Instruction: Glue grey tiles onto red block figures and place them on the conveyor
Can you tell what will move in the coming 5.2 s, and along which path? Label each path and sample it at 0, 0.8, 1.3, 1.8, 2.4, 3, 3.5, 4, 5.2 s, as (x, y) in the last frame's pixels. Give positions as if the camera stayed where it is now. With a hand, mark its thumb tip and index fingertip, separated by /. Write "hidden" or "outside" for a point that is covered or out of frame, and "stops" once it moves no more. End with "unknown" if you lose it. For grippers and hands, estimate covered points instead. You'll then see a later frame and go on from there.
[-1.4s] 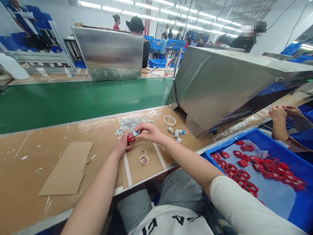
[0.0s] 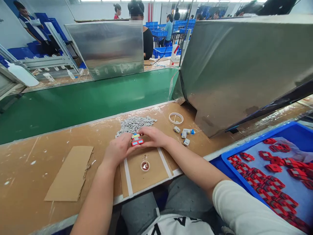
red block figure body: (137, 142) (143, 143) (142, 141) (142, 141) (142, 142) (142, 141) (140, 136) (130, 95) (145, 83)
grey figure head with blue top: (135, 136) (143, 136) (142, 135) (141, 135) (141, 136) (142, 135) (139, 130) (128, 93) (143, 80)
left hand: (139, 145)/(132, 141) (142, 151)/(134, 147) (142, 148)/(131, 148) (141, 148)/(131, 147) (141, 148)/(132, 147) (141, 148)/(131, 147) (139, 143)/(133, 138) (133, 133)/(132, 130) (138, 139)/(136, 142)
right hand: (138, 147)/(137, 137) (138, 153)/(145, 145) (138, 152)/(146, 145) (137, 152)/(145, 145) (137, 152)/(145, 145) (137, 152)/(146, 145) (138, 150)/(137, 138) (128, 99)/(129, 98) unknown

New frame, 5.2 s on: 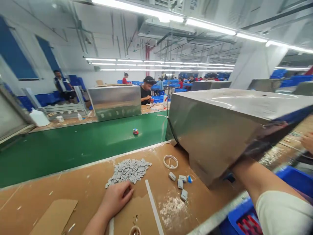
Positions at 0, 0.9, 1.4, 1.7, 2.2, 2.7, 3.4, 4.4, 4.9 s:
red block figure body: hidden hidden hidden hidden (131, 183) (119, 183) (124, 181) (132, 195) (132, 194)
thin glue applicator stick: (135, 226) (135, 226) (135, 226) (135, 226) (135, 226) (138, 225) (139, 225) (140, 186) (138, 188)
left hand: (131, 189)/(129, 194) (131, 190)/(130, 194) (131, 189)/(130, 194) (131, 186)/(129, 192) (133, 191)/(133, 176) (119, 174)/(125, 172) (124, 179)/(127, 175) (140, 205)/(138, 189) (140, 205)/(139, 189)

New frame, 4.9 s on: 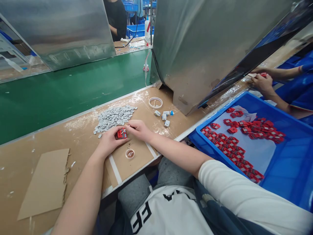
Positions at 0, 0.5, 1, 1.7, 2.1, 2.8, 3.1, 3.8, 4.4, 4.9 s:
red block figure body: (121, 134) (119, 133) (95, 124) (101, 125) (105, 126) (110, 127) stops
thin glue applicator stick: (125, 128) (131, 137) (130, 151) stops
small grey tile: hidden hidden hidden (118, 121) (111, 124) (114, 124) stops
left hand: (130, 138)/(126, 129) (128, 136)/(122, 129) (106, 123)/(99, 119) (110, 125)/(103, 121) (112, 127)/(105, 122) (116, 128)/(110, 122) stops
right hand: (125, 126)/(134, 131) (127, 132)/(137, 134) (122, 121)/(126, 125) (115, 122)/(119, 123) (110, 124)/(114, 125) (113, 124)/(116, 128) (113, 124)/(117, 128) (112, 124)/(115, 128) (112, 125)/(117, 129) (112, 126)/(118, 129)

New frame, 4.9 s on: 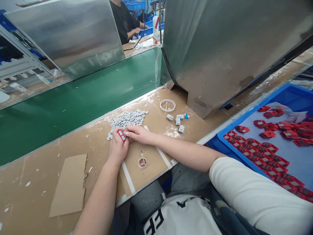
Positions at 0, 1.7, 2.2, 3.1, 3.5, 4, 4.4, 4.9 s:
red block figure body: (122, 135) (118, 135) (114, 135) (129, 137) (131, 138) stops
thin glue applicator stick: (142, 158) (142, 158) (143, 158) (142, 159) (135, 134) (135, 133) (134, 134) (142, 158)
left hand: (127, 136)/(122, 130) (119, 134)/(119, 131) (110, 129)/(113, 129) (138, 141)/(133, 132) stops
right hand: (124, 133)/(129, 137) (123, 138)/(127, 140) (138, 161)/(148, 154) (138, 159)/(148, 156) (136, 129)/(146, 133) (135, 132)/(143, 135) (134, 132)/(143, 135) (142, 160)/(148, 155)

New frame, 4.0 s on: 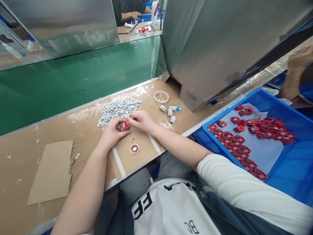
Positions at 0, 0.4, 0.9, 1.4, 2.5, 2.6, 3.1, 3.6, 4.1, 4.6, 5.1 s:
red block figure body: (124, 126) (123, 126) (123, 125) (124, 126) (124, 126) (124, 126) (120, 123) (120, 123) (119, 123) (118, 124) (115, 121)
thin glue applicator stick: (128, 121) (127, 121) (133, 144) (128, 120) (127, 122) (127, 121) (131, 148) (126, 152) (122, 155) (134, 146) (133, 148)
grey figure head with blue top: (163, 108) (163, 108) (163, 108) (163, 108) (163, 108) (163, 108) (163, 108) (163, 108) (163, 108) (163, 108) (152, 109)
left hand: (131, 131)/(127, 123) (131, 130)/(126, 123) (130, 131)/(126, 122) (132, 131)/(127, 123) (132, 131)/(127, 123) (132, 131)/(127, 123) (129, 127)/(124, 117) (130, 128)/(124, 119) (128, 127)/(123, 119) (129, 127)/(123, 120) (125, 123)/(119, 116)
right hand: (128, 118)/(136, 122) (127, 118)/(136, 122) (133, 146)/(140, 141) (129, 114)/(138, 119) (126, 119)/(135, 123) (126, 117)/(135, 121) (126, 148)/(139, 145) (137, 139)/(144, 140) (124, 153)/(128, 149) (134, 149)/(136, 141) (150, 113)/(151, 110)

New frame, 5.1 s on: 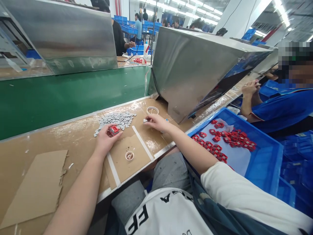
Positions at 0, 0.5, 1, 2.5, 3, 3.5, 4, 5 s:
red block figure body: (113, 131) (109, 131) (111, 131) (121, 134) (115, 136) (118, 140) stops
grey figure head with blue top: (146, 121) (120, 121) (121, 122) (121, 128) (115, 131) (117, 134) stops
left hand: (123, 132)/(117, 126) (117, 130)/(109, 128) (118, 131)/(113, 127) (126, 137)/(123, 126) (122, 137)/(111, 137) (123, 137)/(115, 137) (127, 142)/(114, 142) (125, 139)/(112, 144)
right hand: (144, 124)/(145, 122) (119, 120)/(118, 121) (123, 118)/(119, 123) (117, 123)/(115, 117) (118, 139)/(117, 133) (119, 144)/(123, 137) (120, 146)/(125, 139) (119, 146)/(127, 138)

